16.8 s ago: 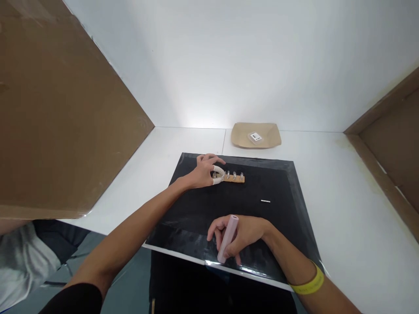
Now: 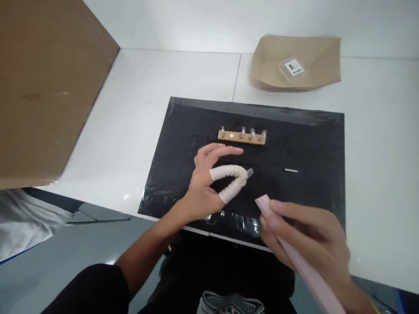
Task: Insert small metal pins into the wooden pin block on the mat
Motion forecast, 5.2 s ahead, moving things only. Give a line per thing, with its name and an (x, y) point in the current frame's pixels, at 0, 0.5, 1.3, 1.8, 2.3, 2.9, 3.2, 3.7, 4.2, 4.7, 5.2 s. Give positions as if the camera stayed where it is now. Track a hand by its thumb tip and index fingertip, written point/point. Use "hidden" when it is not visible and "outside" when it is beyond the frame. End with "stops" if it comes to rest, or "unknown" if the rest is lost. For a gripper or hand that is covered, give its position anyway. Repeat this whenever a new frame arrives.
pink pen-shaped tool: hidden (292, 208) (278, 208) (275, 205) (271, 204) (269, 207) (268, 210) (266, 211) (266, 207) (337, 235) (359, 239)
small metal pin with clear tip: (249, 174) (236, 131) stops
left hand: (243, 176)/(243, 176) (229, 136)/(232, 136) (231, 136)/(233, 126) (230, 137)/(232, 127) (232, 139)/(235, 125) (231, 147)/(237, 126) (235, 148)/(239, 132) (235, 151)/(235, 118) (136, 172)/(165, 125) unknown

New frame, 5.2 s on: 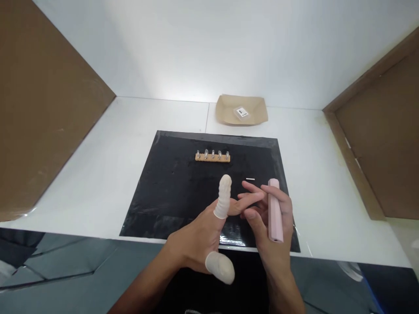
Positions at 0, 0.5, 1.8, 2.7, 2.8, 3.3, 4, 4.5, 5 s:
pink pen-shaped tool: (275, 210) (289, 206) (299, 207) (291, 209) (289, 208) (289, 206) (284, 204) (286, 201) (286, 201)
left hand: (237, 309)/(226, 169) (264, 311)/(241, 173) (290, 262)/(279, 191) outside/(260, 197) outside/(262, 200) (251, 264)/(239, 181) (233, 243)/(231, 181) (234, 232)/(237, 180) (238, 229)/(240, 176)
right hand: (246, 209)/(262, 190) (265, 199)/(274, 185) (290, 193)/(278, 189) (282, 194)/(272, 197) (285, 192)/(272, 195) (276, 202)/(273, 191) (263, 193)/(271, 185) (269, 191)/(274, 186) (270, 191)/(272, 186)

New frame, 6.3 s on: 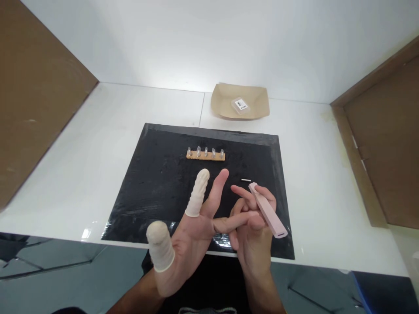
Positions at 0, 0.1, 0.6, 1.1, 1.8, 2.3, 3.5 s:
pink pen-shaped tool: (268, 210) (268, 210) (272, 216) (271, 220) (266, 214) (265, 222) (259, 213)
left hand: (144, 212)/(205, 170) (140, 212)/(205, 169) (134, 215)/(203, 165) (141, 217)/(203, 162) (148, 227)/(209, 173) (151, 238)/(206, 178) (206, 302)/(235, 205)
right hand: (255, 214)/(257, 188) (255, 214)/(257, 189) (256, 227)/(262, 192) (251, 236)/(262, 196) (240, 213)/(261, 190) (237, 219)/(256, 200) (232, 212)/(246, 192)

